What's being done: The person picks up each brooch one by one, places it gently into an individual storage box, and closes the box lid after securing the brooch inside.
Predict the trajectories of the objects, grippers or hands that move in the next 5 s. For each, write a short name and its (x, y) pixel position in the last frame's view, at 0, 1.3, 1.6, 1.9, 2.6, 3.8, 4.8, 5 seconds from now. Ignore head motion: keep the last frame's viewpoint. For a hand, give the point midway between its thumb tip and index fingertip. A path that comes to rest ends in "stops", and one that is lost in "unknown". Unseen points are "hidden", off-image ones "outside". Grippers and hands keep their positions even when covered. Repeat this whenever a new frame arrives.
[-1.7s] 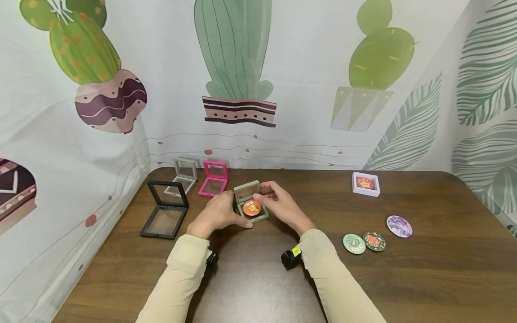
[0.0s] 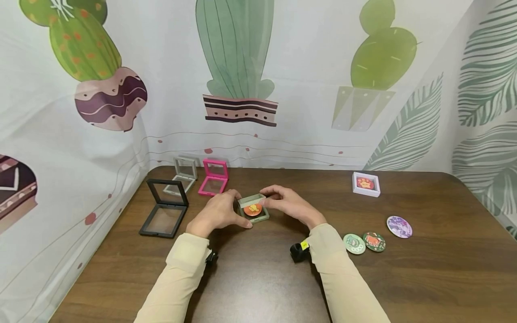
green display box: (253, 208) (254, 208) (253, 208) (253, 208) (253, 208) (252, 208) (260, 204) (268, 201)
round orange brooch: (253, 209) (253, 207) (253, 207) (253, 207) (253, 207) (252, 207) (260, 203) (268, 200)
left hand: (240, 211) (238, 208) (240, 208) (240, 210) (240, 211) (240, 211) (225, 172) (209, 162)
right hand: (255, 197) (255, 203) (256, 205) (255, 206) (253, 206) (250, 205) (258, 201) (266, 198)

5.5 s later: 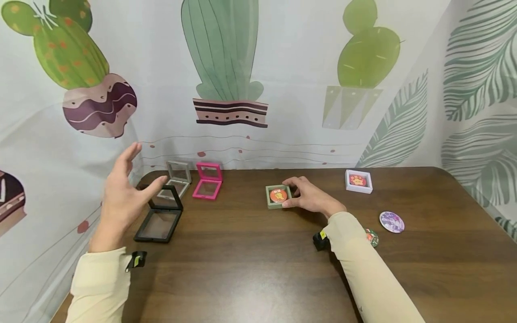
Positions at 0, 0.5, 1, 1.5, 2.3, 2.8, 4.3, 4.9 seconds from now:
green display box: (279, 196) (294, 191) (305, 189) (314, 185) (317, 181) stops
round orange brooch: (279, 196) (294, 191) (305, 188) (314, 184) (316, 180) stops
black display box: (160, 215) (160, 215) (160, 215) (161, 214) (161, 215) (165, 215) (191, 212) (207, 210)
left hand: (148, 160) (134, 170) (143, 184) (147, 191) (151, 200) (153, 202) (177, 202) (190, 201)
right hand: (277, 194) (292, 190) (304, 187) (311, 184) (315, 180) (315, 179) (315, 197) (321, 216)

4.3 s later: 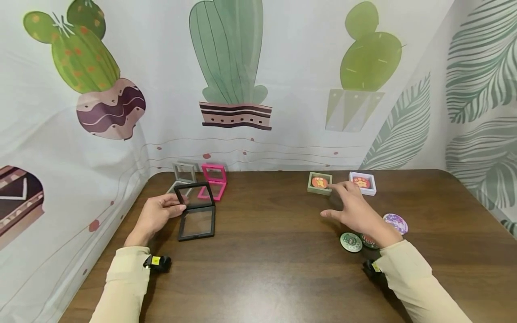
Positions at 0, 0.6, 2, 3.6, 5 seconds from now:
black display box: (196, 212) (212, 210) (242, 207) stops
left hand: (182, 203) (195, 202) (221, 203) (230, 212) (229, 210)
right hand: (319, 199) (325, 218) (339, 236) (366, 227) unknown

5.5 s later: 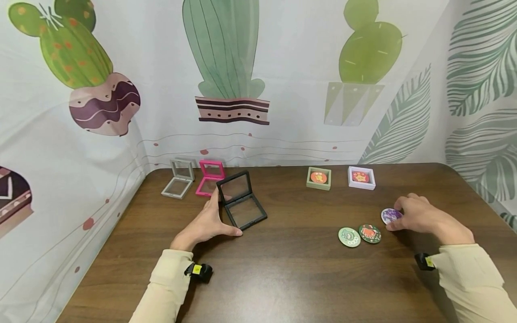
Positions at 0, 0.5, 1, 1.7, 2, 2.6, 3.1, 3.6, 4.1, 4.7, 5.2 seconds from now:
round purple brooch: (393, 216) (390, 215) (385, 214) (360, 207) (349, 205) (331, 201) (315, 200) (295, 201) (278, 202) (260, 203) (251, 205)
right hand: (387, 218) (386, 218) (380, 216) (353, 209) (343, 207) (325, 205) (310, 203) (291, 203) (274, 204) (256, 205) (248, 208)

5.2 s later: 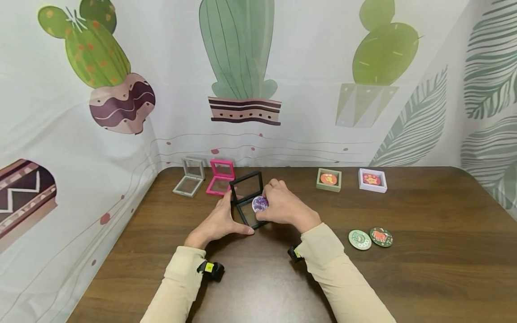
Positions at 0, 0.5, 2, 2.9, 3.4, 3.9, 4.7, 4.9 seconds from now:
black display box: (252, 202) (251, 202) (252, 202) (257, 208) stops
right hand: (257, 208) (251, 211) (254, 190) (257, 190) (259, 200) (259, 204) stops

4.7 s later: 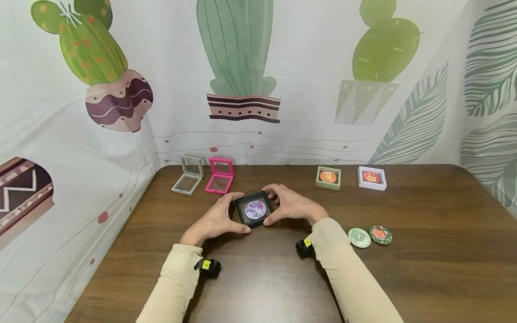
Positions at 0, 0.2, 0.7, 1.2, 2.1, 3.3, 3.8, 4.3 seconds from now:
black display box: (255, 210) (255, 210) (256, 210) (256, 210) (256, 210) (261, 207) (269, 199) (274, 193)
round purple brooch: (255, 210) (255, 210) (256, 210) (256, 210) (256, 210) (261, 206) (269, 198) (275, 192)
left hand: (241, 211) (241, 211) (241, 211) (241, 211) (241, 211) (228, 191) (210, 177) (205, 172)
right hand: (257, 205) (257, 206) (257, 205) (258, 207) (254, 205) (260, 202) (268, 194) (274, 189)

